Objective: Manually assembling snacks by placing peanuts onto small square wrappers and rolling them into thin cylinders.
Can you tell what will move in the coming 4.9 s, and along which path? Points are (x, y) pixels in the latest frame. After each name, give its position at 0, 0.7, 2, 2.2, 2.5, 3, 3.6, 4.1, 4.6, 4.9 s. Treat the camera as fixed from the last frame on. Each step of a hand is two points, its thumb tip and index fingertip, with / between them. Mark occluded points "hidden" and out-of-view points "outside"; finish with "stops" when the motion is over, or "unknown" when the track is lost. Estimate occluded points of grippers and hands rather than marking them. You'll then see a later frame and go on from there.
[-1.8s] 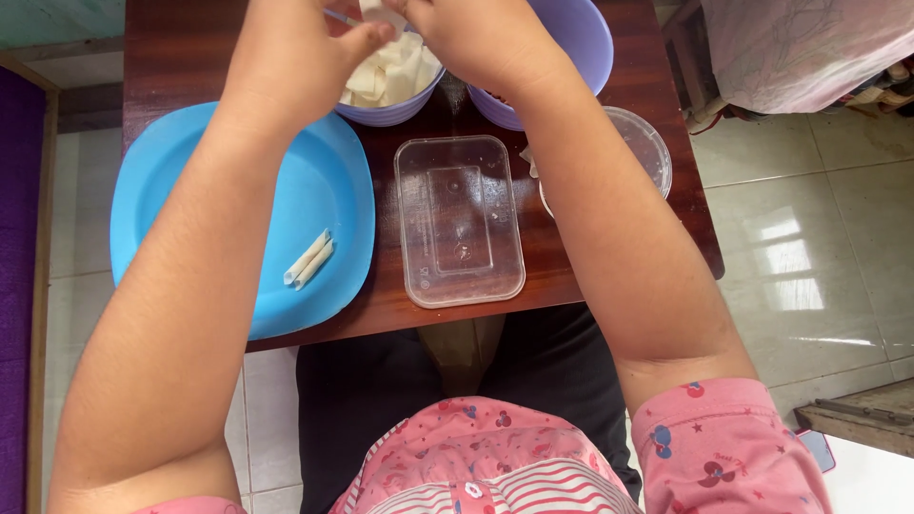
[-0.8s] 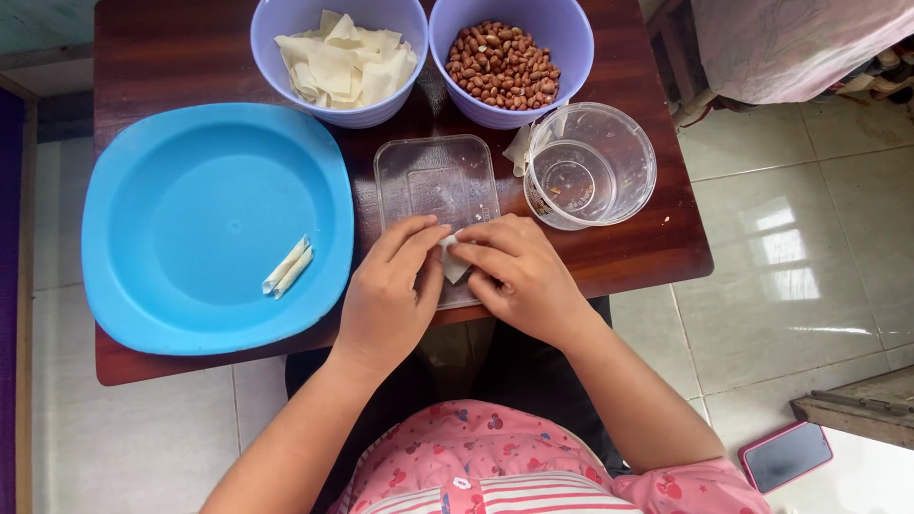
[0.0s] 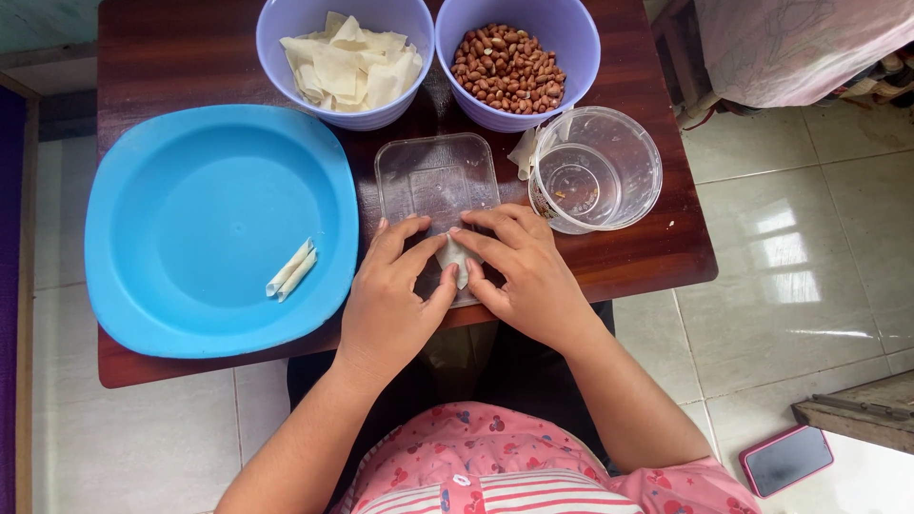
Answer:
small white square wrapper: (456, 263) (458, 251) (455, 255) (455, 255) (455, 255) (455, 255) (454, 240) (454, 251) stops
left hand: (452, 263)/(445, 241) (449, 262)/(446, 243) (446, 24)/(470, 25) (453, 28)/(472, 22) (463, 30)/(479, 38) (508, 89)/(495, 101) (462, 289)/(459, 270) (455, 283)/(452, 276) (454, 286)/(448, 271) (455, 294)/(446, 274)
right hand: (468, 260)/(453, 241) (467, 264)/(453, 233) (514, 38)/(507, 29) (511, 40)/(501, 42) (521, 46)/(535, 45) (549, 66)/(559, 55) (466, 266)/(463, 259) (462, 269)/(457, 264) stops

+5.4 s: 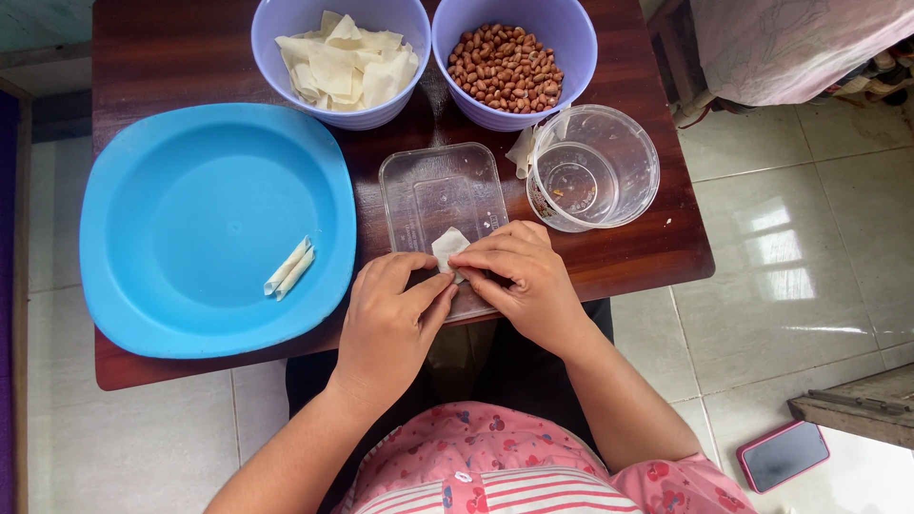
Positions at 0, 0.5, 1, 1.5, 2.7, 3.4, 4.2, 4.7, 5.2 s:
left hand: (449, 286)/(450, 278) (453, 275)/(452, 265) (456, 273)/(452, 264) (456, 277)/(453, 263) (453, 273)/(447, 266) (451, 278)/(447, 266) (450, 271)/(445, 256) stops

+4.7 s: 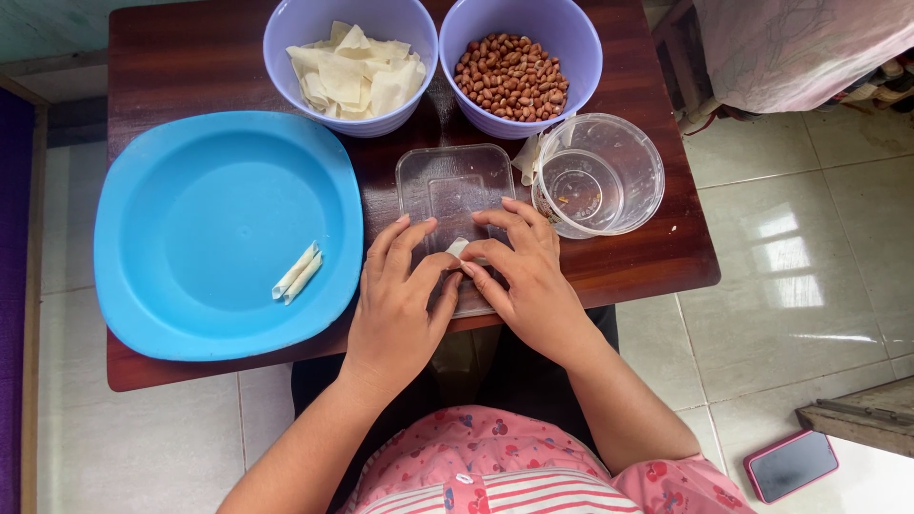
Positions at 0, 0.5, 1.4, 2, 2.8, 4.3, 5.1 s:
right hand: (466, 268)/(465, 263) (466, 272)/(464, 260) (467, 270)/(465, 263) (469, 271)/(467, 263) (579, 210)/(575, 223) (491, 265)/(458, 251) (487, 267)/(459, 248)

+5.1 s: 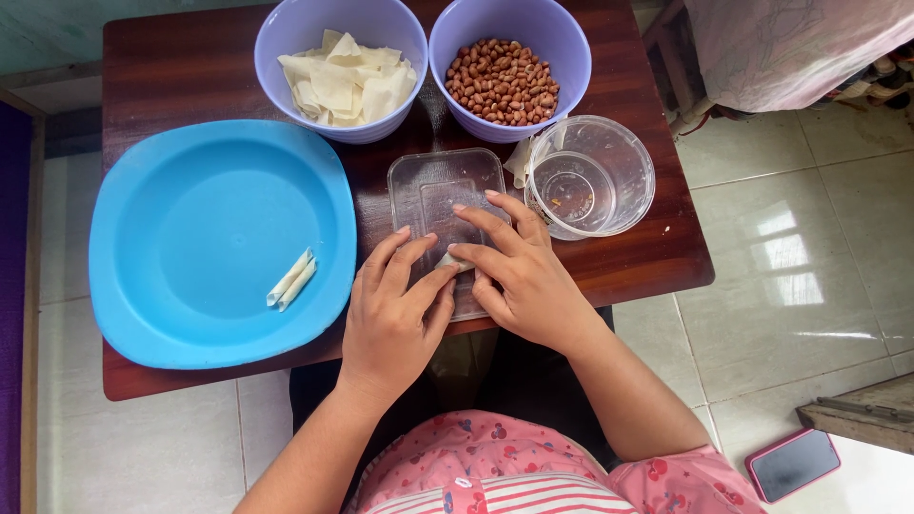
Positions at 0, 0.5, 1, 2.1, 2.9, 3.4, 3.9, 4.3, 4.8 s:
left hand: (448, 281)/(453, 270) (448, 280)/(452, 265) (444, 274)/(443, 263) (441, 273)/(434, 271) (442, 276)/(441, 264) stops
right hand: (480, 270)/(452, 251) (458, 270)/(457, 258) stops

